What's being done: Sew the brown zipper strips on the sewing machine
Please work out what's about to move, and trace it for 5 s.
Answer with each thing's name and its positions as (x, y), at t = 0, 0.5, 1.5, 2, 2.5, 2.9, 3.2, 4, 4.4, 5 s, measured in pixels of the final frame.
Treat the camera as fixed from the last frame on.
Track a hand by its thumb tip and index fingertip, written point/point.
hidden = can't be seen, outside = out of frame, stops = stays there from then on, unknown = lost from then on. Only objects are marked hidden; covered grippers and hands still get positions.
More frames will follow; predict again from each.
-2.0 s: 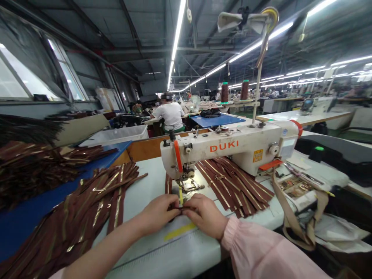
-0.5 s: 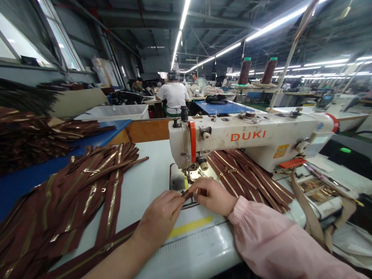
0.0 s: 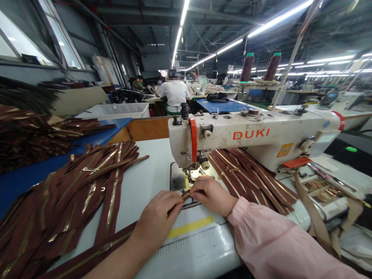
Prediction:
brown zipper strip with gold teeth: (123, 237) (124, 237) (183, 252) (182, 240) (193, 237) (195, 233) (195, 231) (195, 231) (195, 230) (202, 239)
left hand: (180, 202)/(184, 205) (175, 204)/(187, 204) (182, 215)/(194, 213) (177, 215)/(191, 208) (185, 203)/(194, 194) (187, 196)/(193, 188) (187, 195)/(193, 187) (188, 193)/(195, 188) (189, 193)/(195, 189) (197, 237)/(208, 224)
right hand: (191, 194)/(190, 199) (193, 194)/(191, 198) (191, 193)/(190, 195) (190, 189)/(189, 193) (198, 193)/(196, 198) (195, 196)/(196, 199) (194, 196)/(196, 198) (196, 195)/(196, 197) (195, 194)/(195, 196) (205, 212)/(201, 219)

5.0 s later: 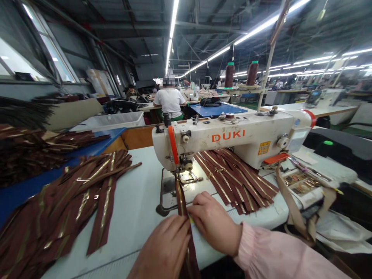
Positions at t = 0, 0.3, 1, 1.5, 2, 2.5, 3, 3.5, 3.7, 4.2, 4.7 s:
brown zipper strip with gold teeth: (189, 236) (191, 240) (191, 239) (187, 238) (186, 242) (187, 240) (186, 236) (183, 225) (182, 219) (179, 215) (178, 213)
left hand: (183, 234)/(194, 222) (188, 247)/(198, 231) (187, 239)/(198, 229) (179, 221)/(190, 216) (178, 221)/(191, 217) (179, 222)/(191, 216) (177, 222)/(190, 213) (177, 206)/(187, 200) (178, 203)/(184, 195) (179, 201)/(183, 192) (182, 205)/(182, 192)
right hand: (192, 212)/(189, 218) (194, 217)/(189, 225) (191, 218)/(188, 225) (189, 225)/(190, 224) (196, 220)/(192, 221) (193, 227)/(193, 227) (193, 225)/(193, 225) (188, 207)/(190, 209) (186, 199)/(188, 201) (185, 191)/(187, 194) (187, 192)/(189, 196)

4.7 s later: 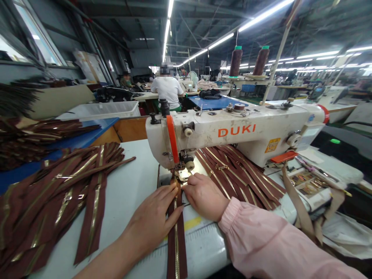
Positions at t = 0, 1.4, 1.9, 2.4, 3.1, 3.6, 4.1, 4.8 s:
brown zipper strip with gold teeth: (176, 217) outside outside hidden hidden hidden hidden hidden
brown zipper strip with gold teeth: hidden (213, 171) (211, 172) (213, 181) (204, 237) (223, 253) outside (171, 207)
left hand: (181, 207)/(181, 192) (18, 186)/(28, 188) outside (165, 231)/(167, 228) (209, 238)/(211, 252) (228, 261)/outside unknown
right hand: (186, 193)/(188, 197) (226, 183)/(221, 183) (226, 184)/(217, 184) (219, 203)/(217, 211) (216, 256)/(211, 251) (217, 217)/(214, 231) outside (175, 212)/(180, 216)

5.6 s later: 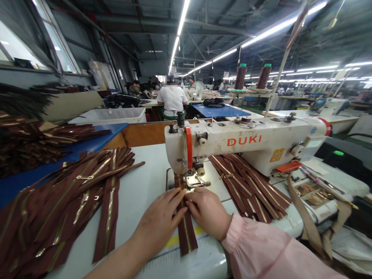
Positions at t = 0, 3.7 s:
brown zipper strip with gold teeth: (183, 208) (185, 196)
left hand: (184, 207)/(185, 193) (189, 216)/(190, 200)
right hand: (189, 202)/(186, 204) (183, 175)/(182, 175)

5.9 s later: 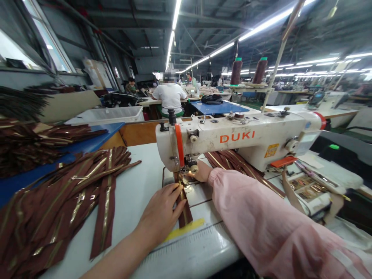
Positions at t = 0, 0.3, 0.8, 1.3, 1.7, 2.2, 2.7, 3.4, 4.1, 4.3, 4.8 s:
brown zipper strip with gold teeth: (181, 192) (180, 192) (181, 194) (181, 194) (182, 193) (182, 193) (182, 193) (180, 191) (179, 188) (178, 184) (180, 179)
left hand: (183, 199)/(184, 190) (184, 224)/(191, 214) (183, 236)/(194, 224) (184, 236)/(194, 226) (181, 234)/(193, 220) (183, 229)/(195, 220) (182, 233)/(195, 222) (182, 235)/(196, 219) (182, 229)/(194, 214) (181, 219)/(190, 207) (183, 206)/(185, 193)

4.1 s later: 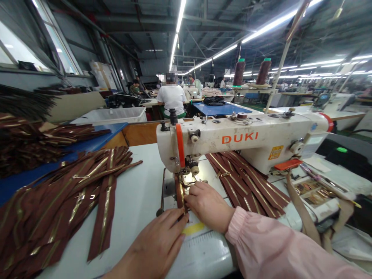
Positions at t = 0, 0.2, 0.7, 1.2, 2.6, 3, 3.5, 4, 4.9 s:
brown zipper strip with gold teeth: (180, 190) (179, 186) (180, 181) (179, 179) (172, 201) (168, 195) (141, 232) (154, 223) (120, 246)
left hand: (181, 233)/(194, 217) (181, 222)/(190, 210) (183, 209)/(185, 195) (181, 199)/(182, 188) (162, 229)/(175, 218) (165, 218)/(179, 211) (91, 268)/(104, 261) unknown
right hand: (187, 204)/(189, 206) (187, 200)/(189, 201) (186, 196)/(187, 197) (186, 195)/(187, 195) (187, 198)/(187, 205) (187, 221)/(178, 217) (186, 208)/(190, 218) (168, 201)/(174, 206) (188, 201)/(183, 204)

